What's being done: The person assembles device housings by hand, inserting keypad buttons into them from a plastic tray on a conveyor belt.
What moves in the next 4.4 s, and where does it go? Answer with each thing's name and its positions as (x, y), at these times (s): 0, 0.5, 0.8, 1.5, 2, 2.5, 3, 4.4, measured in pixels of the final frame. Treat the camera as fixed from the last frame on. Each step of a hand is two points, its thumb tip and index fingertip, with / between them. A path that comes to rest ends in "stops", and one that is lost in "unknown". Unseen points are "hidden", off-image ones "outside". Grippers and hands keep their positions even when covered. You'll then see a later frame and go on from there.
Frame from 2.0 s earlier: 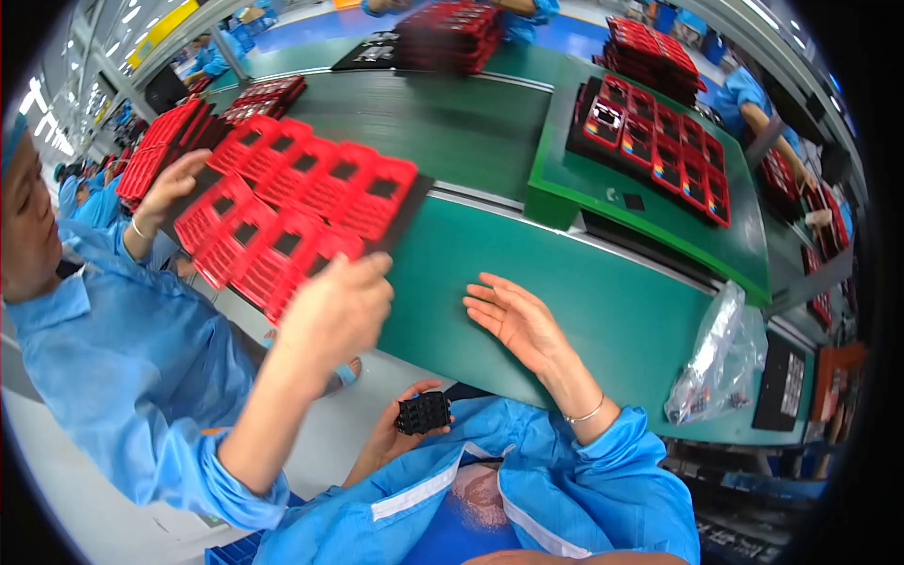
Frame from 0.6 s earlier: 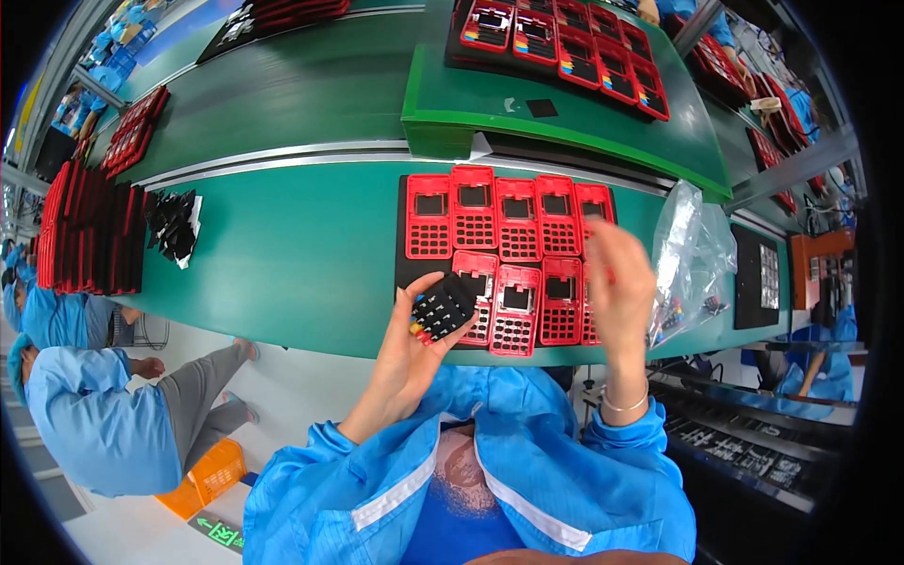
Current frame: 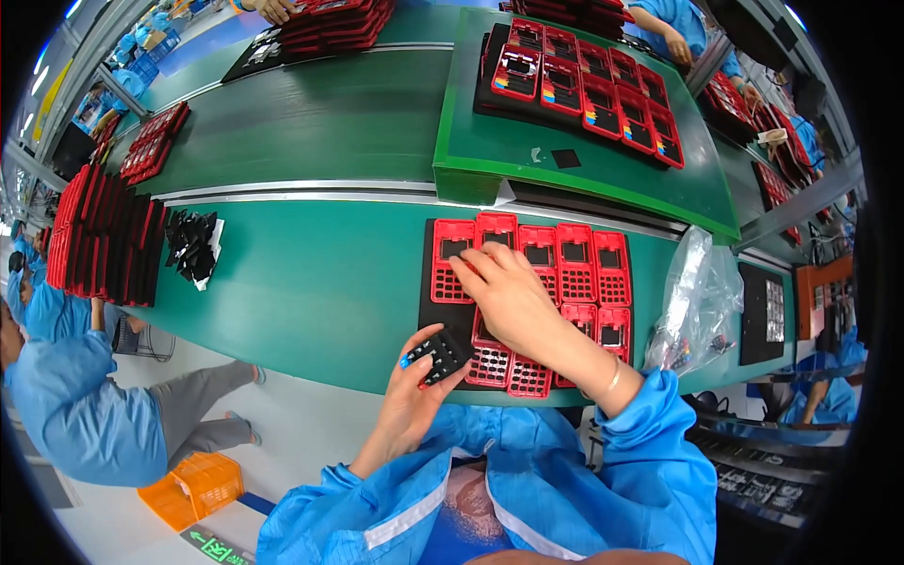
stack of black keypads: (435, 359) (428, 360) (425, 362) (423, 382) (371, 396) (370, 383) (367, 394) (394, 367)
red device housing: hidden (155, 351) (155, 351) (155, 351) (388, 335) (428, 336) (436, 348) (446, 347)
left hand: (432, 359)/(436, 327) (424, 362)/(429, 331) (422, 363)/(427, 331) (416, 368)/(430, 343) (339, 395)/(362, 368) (339, 379)/(366, 356) (344, 389)/(364, 366) (359, 351)/(387, 333)
right hand: (480, 292)/(458, 258) (474, 268)/(460, 239) (459, 277)/(468, 252) (449, 384)/(428, 363) (378, 318)/(386, 315) (457, 353)/(469, 291) (445, 371)/(415, 341) (462, 280)/(461, 263)

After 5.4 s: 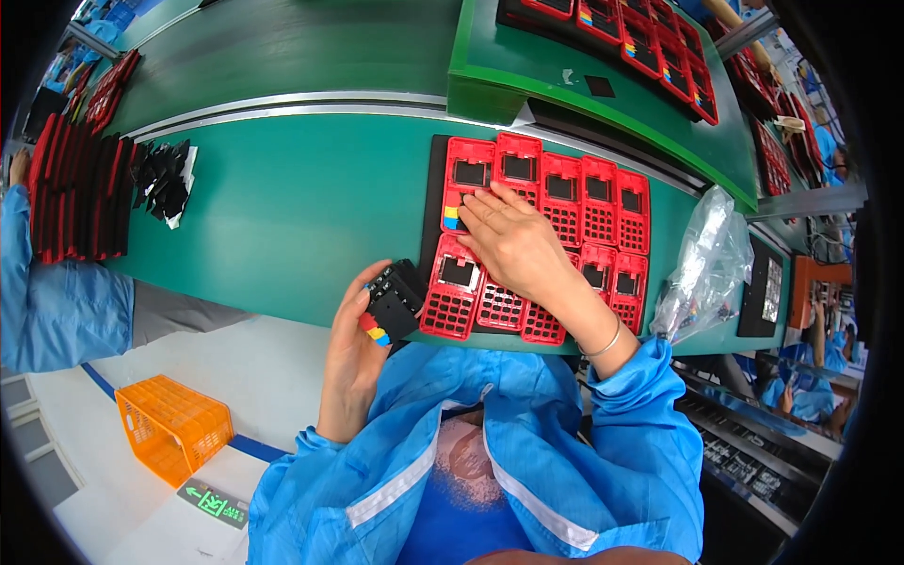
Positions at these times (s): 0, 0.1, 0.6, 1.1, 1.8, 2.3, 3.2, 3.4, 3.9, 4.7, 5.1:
stack of black keypads: (393, 301) (395, 299) (389, 287) (388, 290) (393, 298) (394, 301) (410, 269) (415, 273) (439, 274) (450, 284) (468, 283)
left hand: (363, 289)/(384, 262) (364, 285)/(385, 258) (373, 293)/(376, 257) (367, 288)/(375, 255) (375, 296)/(381, 261) (375, 295)/(380, 262) (405, 290)/(405, 247) (400, 300)/(397, 251) (427, 300)/(425, 254) (440, 289)/(432, 250) (457, 288)/(451, 250)
right hand: (464, 238)/(465, 208) (467, 241)/(468, 209) (415, 344)/(396, 324) (524, 205)/(523, 189) (535, 236)/(522, 211) (488, 235)/(485, 222) (446, 315)/(430, 293) (441, 330)/(432, 310) (468, 335)/(449, 314) (564, 253)/(559, 235) (565, 247)/(564, 237)

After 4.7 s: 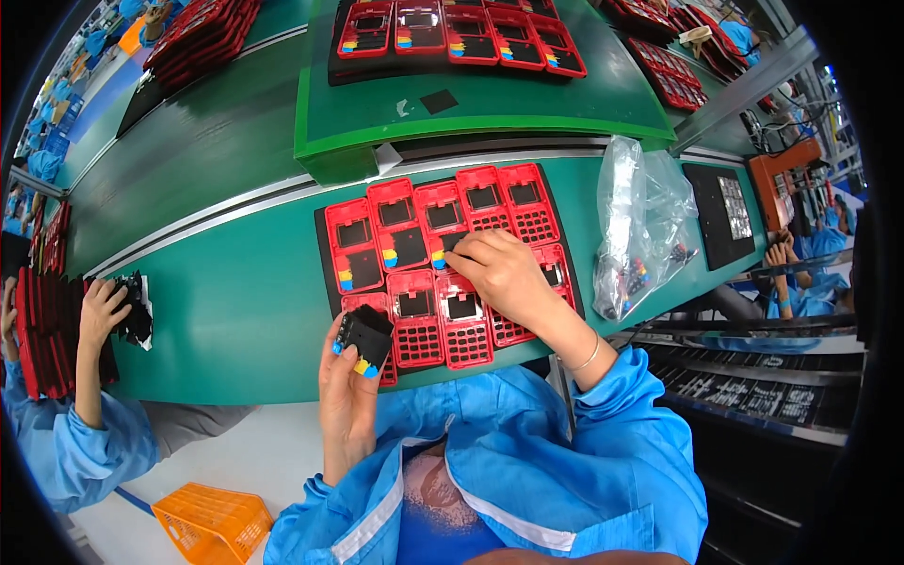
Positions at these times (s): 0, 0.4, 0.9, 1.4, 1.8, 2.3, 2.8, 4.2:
stack of black keypads: (364, 339) (378, 333) (392, 327) (397, 326) (398, 326) (409, 324) (420, 342) (438, 332)
left hand: (352, 347)/(343, 313) (365, 342)/(357, 308) (378, 335)/(375, 301) (382, 334)/(378, 303) (386, 333)/(383, 303) (395, 330)/(395, 299) (389, 323)/(420, 302) (403, 327)/(425, 304)
right hand: (467, 272)/(454, 258) (461, 267)/(456, 259) (427, 356)/(414, 337) (502, 230)/(500, 216) (511, 225)/(508, 207) (501, 237)/(493, 226) (452, 349)/(425, 327) (543, 239)/(534, 222)

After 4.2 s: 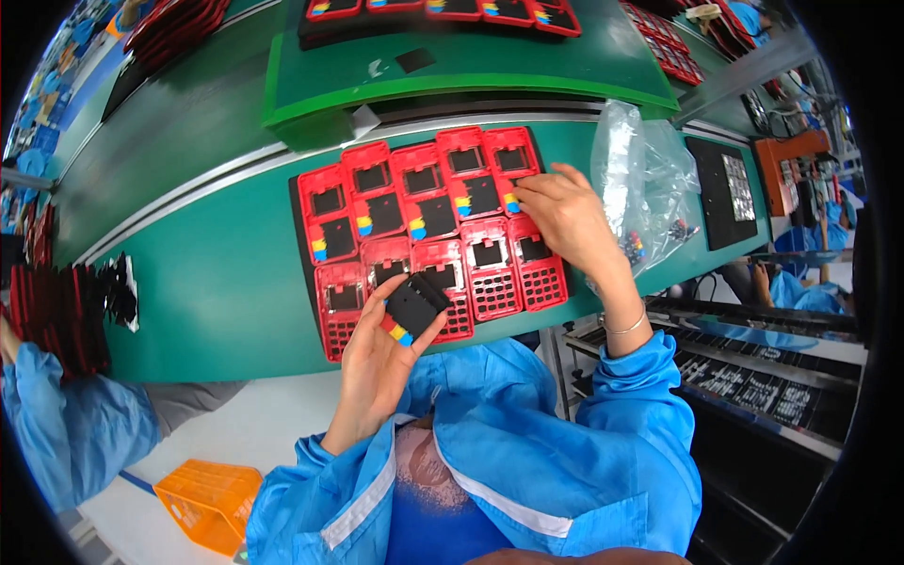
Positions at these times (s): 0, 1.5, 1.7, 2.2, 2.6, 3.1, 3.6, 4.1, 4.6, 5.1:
stack of black keypads: (415, 307) (298, 337) (301, 337) (343, 336) (328, 338) (333, 339) (378, 335) (379, 338) (387, 328) (428, 356)
left hand: (377, 301)/(401, 276) (276, 349)/(280, 321) (273, 349)/(284, 320) (305, 353)/(326, 329) (310, 352)/(306, 323) (313, 350)/(315, 322) (353, 349)/(366, 313) (366, 350)/(361, 310) (375, 345)/(362, 300) (416, 360)/(418, 331)
right hand: (532, 208)/(521, 190) (373, 345)/(355, 332) (372, 348)/(354, 333) (355, 384)/(344, 370) (413, 345)/(399, 328) (405, 340)/(391, 320) (406, 365)/(390, 350) (454, 318)/(451, 307) (460, 319)/(449, 308) (452, 355)/(451, 337)

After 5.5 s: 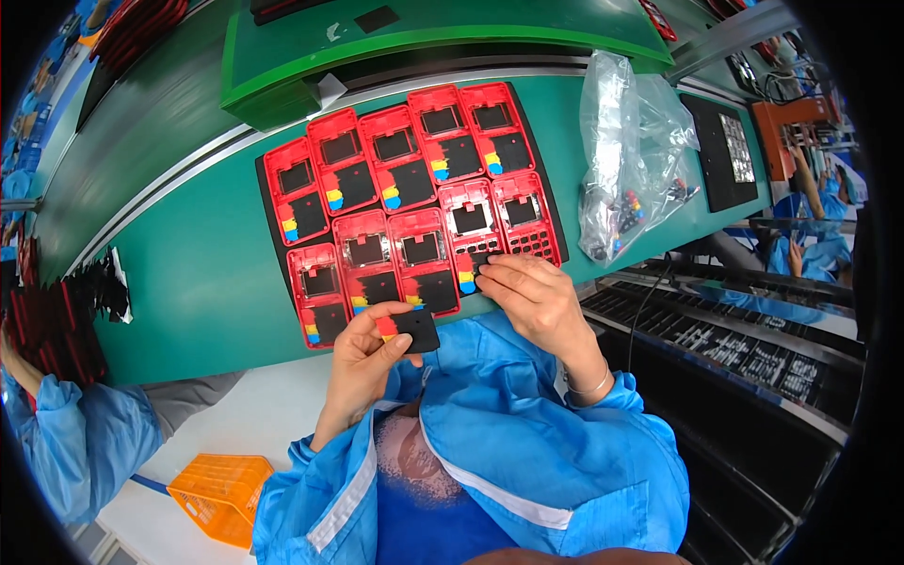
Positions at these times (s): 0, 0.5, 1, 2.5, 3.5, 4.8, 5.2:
stack of black keypads: (410, 332) (409, 332) (408, 331) (532, 262) stops
left hand: (407, 337)/(406, 302) (404, 337)/(406, 305) (404, 336)/(404, 303) (484, 303)/(484, 257) (511, 298)/(518, 253) (493, 301)/(502, 268) (483, 307)/(495, 278)
right hand: (499, 295)/(488, 280) (499, 288)/(488, 270) (499, 294)/(488, 280) (535, 257)/(537, 228) (534, 274)/(535, 253) (527, 282)/(519, 259) (526, 286)/(515, 262)

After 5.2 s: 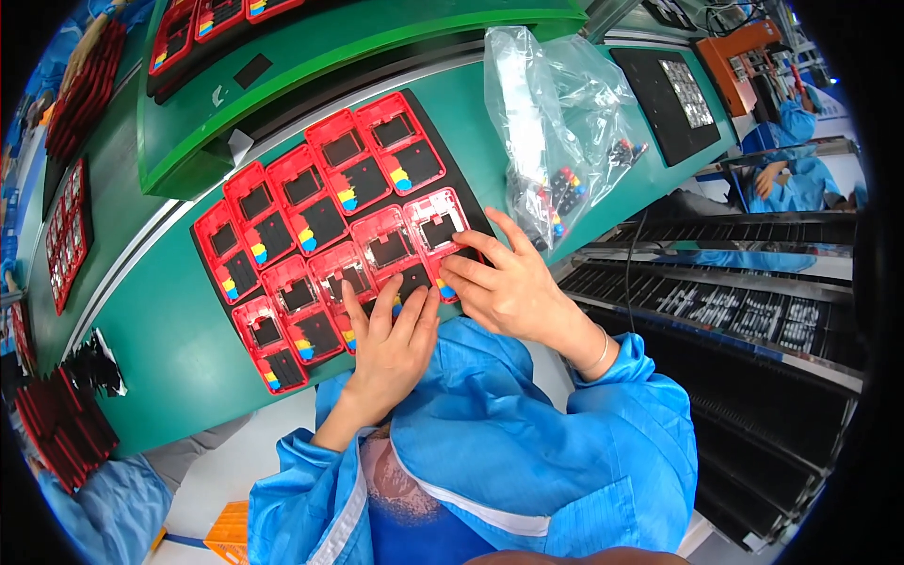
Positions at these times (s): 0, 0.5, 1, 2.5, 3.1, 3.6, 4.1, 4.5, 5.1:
left hand: (431, 322)/(433, 292) (434, 325)/(419, 278) (395, 228)/(376, 181) (349, 249)/(329, 206) (350, 258)/(333, 219) (306, 266)/(292, 229) (303, 278)/(284, 233) (289, 272)/(278, 230) (265, 304)/(242, 269)
right hand: (468, 294)/(449, 273) (465, 312)/(455, 288) (421, 183)/(420, 171) (360, 220)/(350, 206) (371, 227)/(352, 205) (358, 243)/(353, 225) (306, 248)/(300, 230) (304, 239)/(295, 222) (271, 271)/(267, 257)

